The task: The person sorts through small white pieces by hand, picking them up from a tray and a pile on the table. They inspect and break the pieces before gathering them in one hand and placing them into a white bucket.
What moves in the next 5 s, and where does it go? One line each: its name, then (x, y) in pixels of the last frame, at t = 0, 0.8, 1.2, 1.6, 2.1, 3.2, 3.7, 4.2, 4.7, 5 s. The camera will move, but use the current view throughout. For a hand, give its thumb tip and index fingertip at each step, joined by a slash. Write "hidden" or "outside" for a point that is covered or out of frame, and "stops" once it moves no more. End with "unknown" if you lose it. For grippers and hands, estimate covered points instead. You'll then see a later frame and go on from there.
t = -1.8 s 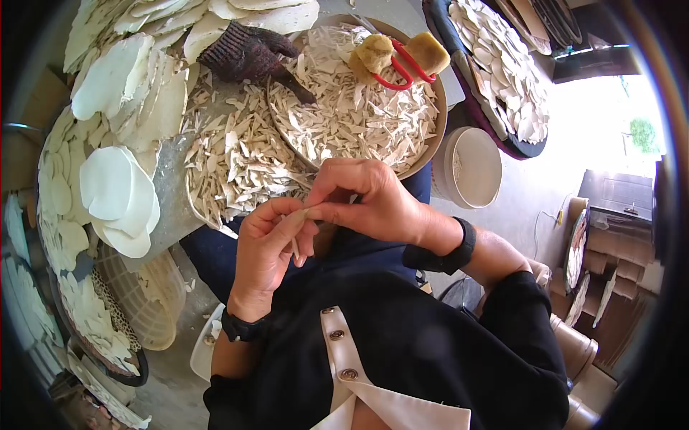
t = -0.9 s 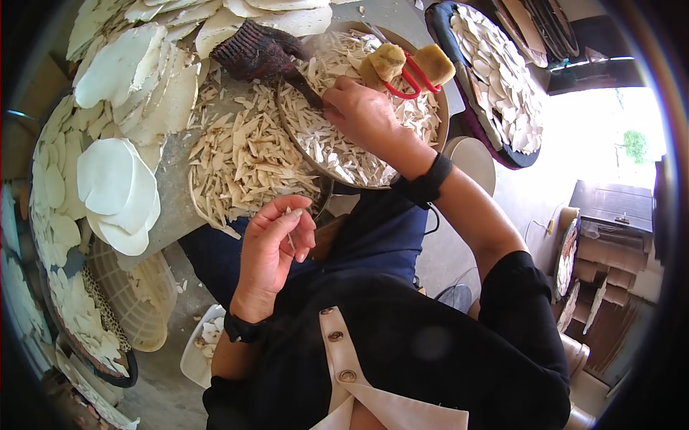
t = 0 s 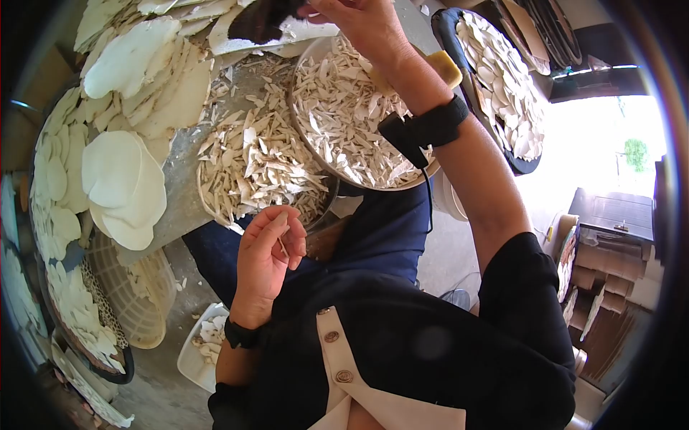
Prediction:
dark knit work glove: (264, 17) (287, 47) stops
small bunch of thin white slivers: (283, 239) (300, 240) (299, 237) (310, 232) (299, 231) (313, 239) (309, 236) (324, 211) (320, 215) (325, 220)
long narrow white piece: hidden hidden hidden hidden hidden hidden hidden (341, 178) (322, 181) (329, 182)
left hand: (279, 217)/(293, 211) (300, 215)/(315, 206) (297, 209)/(314, 201) (295, 209)/(319, 209) (288, 211)/(306, 207) (306, 211)/(325, 221) (306, 212)/(319, 205) (317, 175)/(336, 177) (312, 185)/(327, 187) (323, 189)/(335, 193)
right hand: outside (325, 107)/(327, 101) (348, 130)/(351, 120) (333, 104)/(334, 101) (333, 129)/(336, 124) (367, 118)/(362, 105) (372, 121)/(373, 120) (357, 194)/(360, 184) (378, 160)/(369, 163) (371, 183)/(362, 178)

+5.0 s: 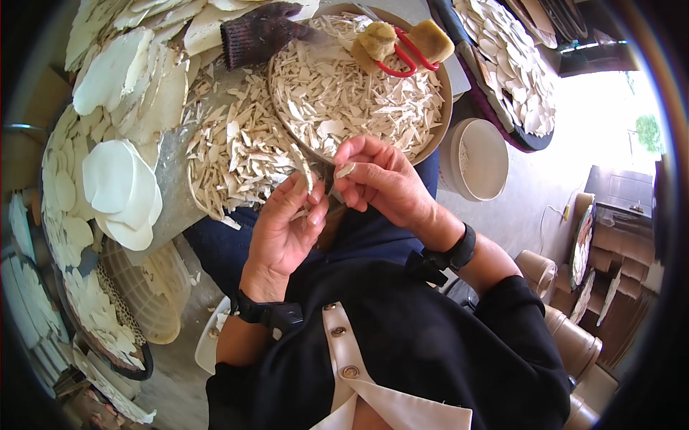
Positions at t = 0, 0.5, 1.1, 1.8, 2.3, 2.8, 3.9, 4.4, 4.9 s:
small bunch of thin white slivers: (301, 211) (321, 185) (288, 198) (319, 258) (316, 235) (311, 243) (314, 242) (302, 238) (298, 239)
left hand: (297, 178)/(312, 181) (356, 182)/(349, 167) (305, 186)/(308, 177) (321, 233)/(335, 242) (302, 204)/(330, 204) (303, 212)/(322, 213) (312, 207)/(329, 212) (299, 206)/(315, 205) (294, 209)/(310, 206)
right hand: (349, 167)/(339, 163) (359, 177)/(351, 177) (341, 193)/(338, 193) (372, 137)/(377, 130) (343, 180)/(338, 169) (387, 125)/(386, 119) (352, 83)/(350, 80) (371, 100)/(369, 80) (367, 157)/(347, 134)

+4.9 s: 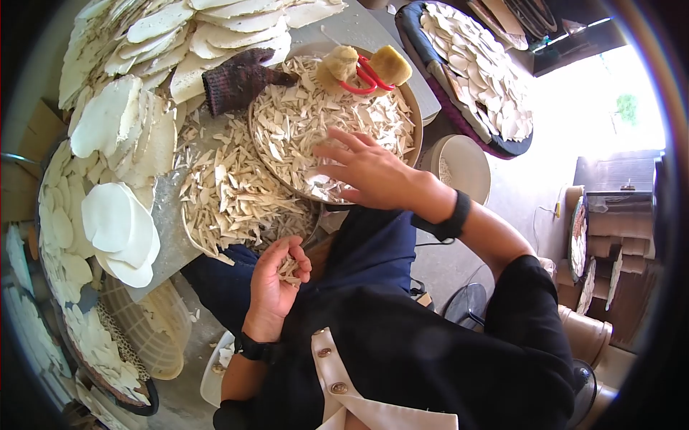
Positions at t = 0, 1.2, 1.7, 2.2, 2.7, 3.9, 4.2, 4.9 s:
red scissors with yellow padded handles: (362, 69) (362, 69) (362, 69) (362, 69) (362, 69) (362, 69) (362, 69) (359, 54)
small bunch of thin white slivers: (287, 270) (292, 270) (301, 271) (314, 268) (313, 279) (293, 253) (308, 280) (303, 274)
left hand: (281, 243)/(296, 239) (283, 243)/(303, 242) (297, 244)/(311, 246) (322, 244)/(329, 248) (326, 254)/(336, 252) (310, 236)/(312, 238) (319, 262)/(323, 265) (312, 254)/(322, 253)
right hand: (344, 189)/(323, 170) (304, 200)/(299, 194) (365, 178)/(366, 171) (342, 255)/(338, 244) (341, 157)/(341, 154) (329, 237)/(329, 228) (333, 183)/(321, 168) (352, 102)/(352, 96)

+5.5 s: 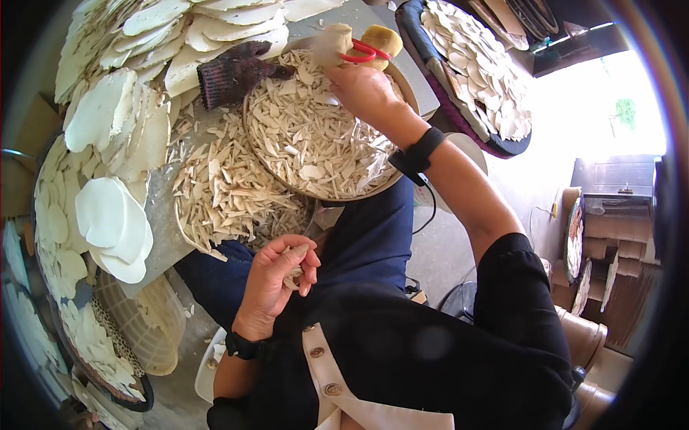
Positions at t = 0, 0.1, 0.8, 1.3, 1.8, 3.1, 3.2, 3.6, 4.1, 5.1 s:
small bunch of thin white slivers: (292, 272) (289, 271) (288, 248) (289, 251) (300, 254) (289, 264) (292, 265) (286, 267) (293, 267) (304, 271)
left hand: (301, 247)/(310, 246) (295, 245)/(305, 244) (293, 215)/(297, 213) (296, 219)/(302, 221) (310, 226)/(315, 232) (290, 230)/(302, 237) (294, 231)/(305, 238) (286, 234)/(298, 239) (294, 234)/(306, 241) (307, 240)/(319, 249)
right hand: (335, 86)/(336, 82) (339, 87)/(342, 82) (304, 208)/(303, 209) (314, 217)/(306, 211) (327, 218)/(321, 213) (376, 148)/(359, 131) (378, 126)/(360, 112) (372, 102)/(365, 99) (337, 116)/(339, 113) (352, 151)/(347, 146)

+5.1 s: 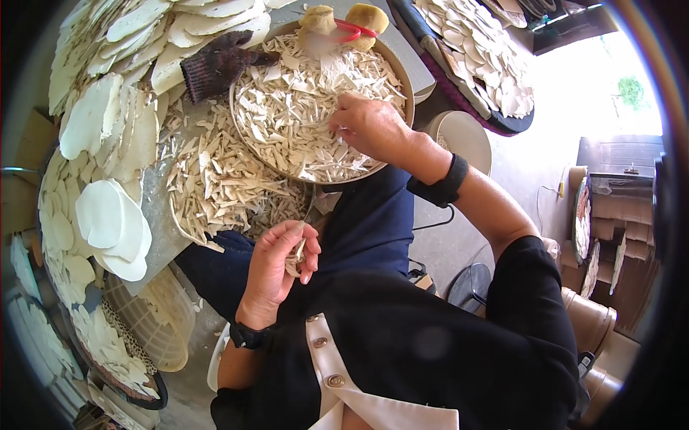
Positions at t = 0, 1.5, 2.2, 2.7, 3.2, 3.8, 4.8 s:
small bunch of thin white slivers: (295, 258) (289, 253) (290, 253) (283, 253) (288, 245) (282, 248) (278, 236)
left hand: (297, 226)/(310, 235) (289, 221)/(304, 227) (286, 219)/(304, 230) (279, 219)/(295, 225) (292, 218)/(297, 225) (280, 209)/(290, 218) (260, 203)/(283, 209)
right hand: (342, 132)/(336, 127) (334, 137)/(338, 133) (317, 143)/(312, 133) (313, 134)/(312, 131) (306, 216)/(304, 211) (307, 218)/(300, 210) (298, 199)/(300, 187)

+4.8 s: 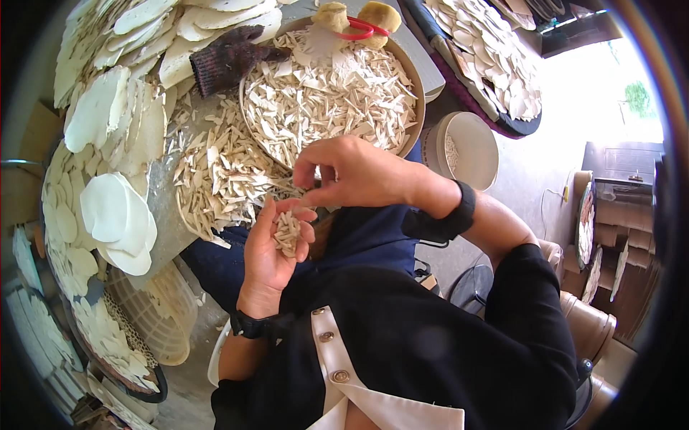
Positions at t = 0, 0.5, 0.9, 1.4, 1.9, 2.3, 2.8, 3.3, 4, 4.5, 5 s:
small bunch of thin white slivers: (286, 233) (288, 239) (303, 240) (287, 245) (281, 247) (286, 247) (286, 250) (293, 241) (287, 250) (283, 258) (279, 265)
left hand: (269, 200)/(293, 207) (277, 208)/(295, 215) (298, 208)/(311, 219) (282, 213)/(294, 221) (274, 218)/(287, 224) (279, 217)/(291, 224) (278, 220)/(292, 226) (288, 212)/(305, 210) (292, 228)/(302, 224) (292, 237)/(303, 231) (281, 233)/(295, 237)
right hand: (309, 198)/(311, 185) (300, 169)/(303, 162) (345, 115)/(350, 76) (378, 149)/(359, 132) (386, 76)/(379, 67) (360, 122)/(359, 119) (384, 129)/(384, 126) (349, 139)/(344, 138) (292, 133)/(276, 104) (326, 79)/(324, 79) (307, 61)/(308, 63)

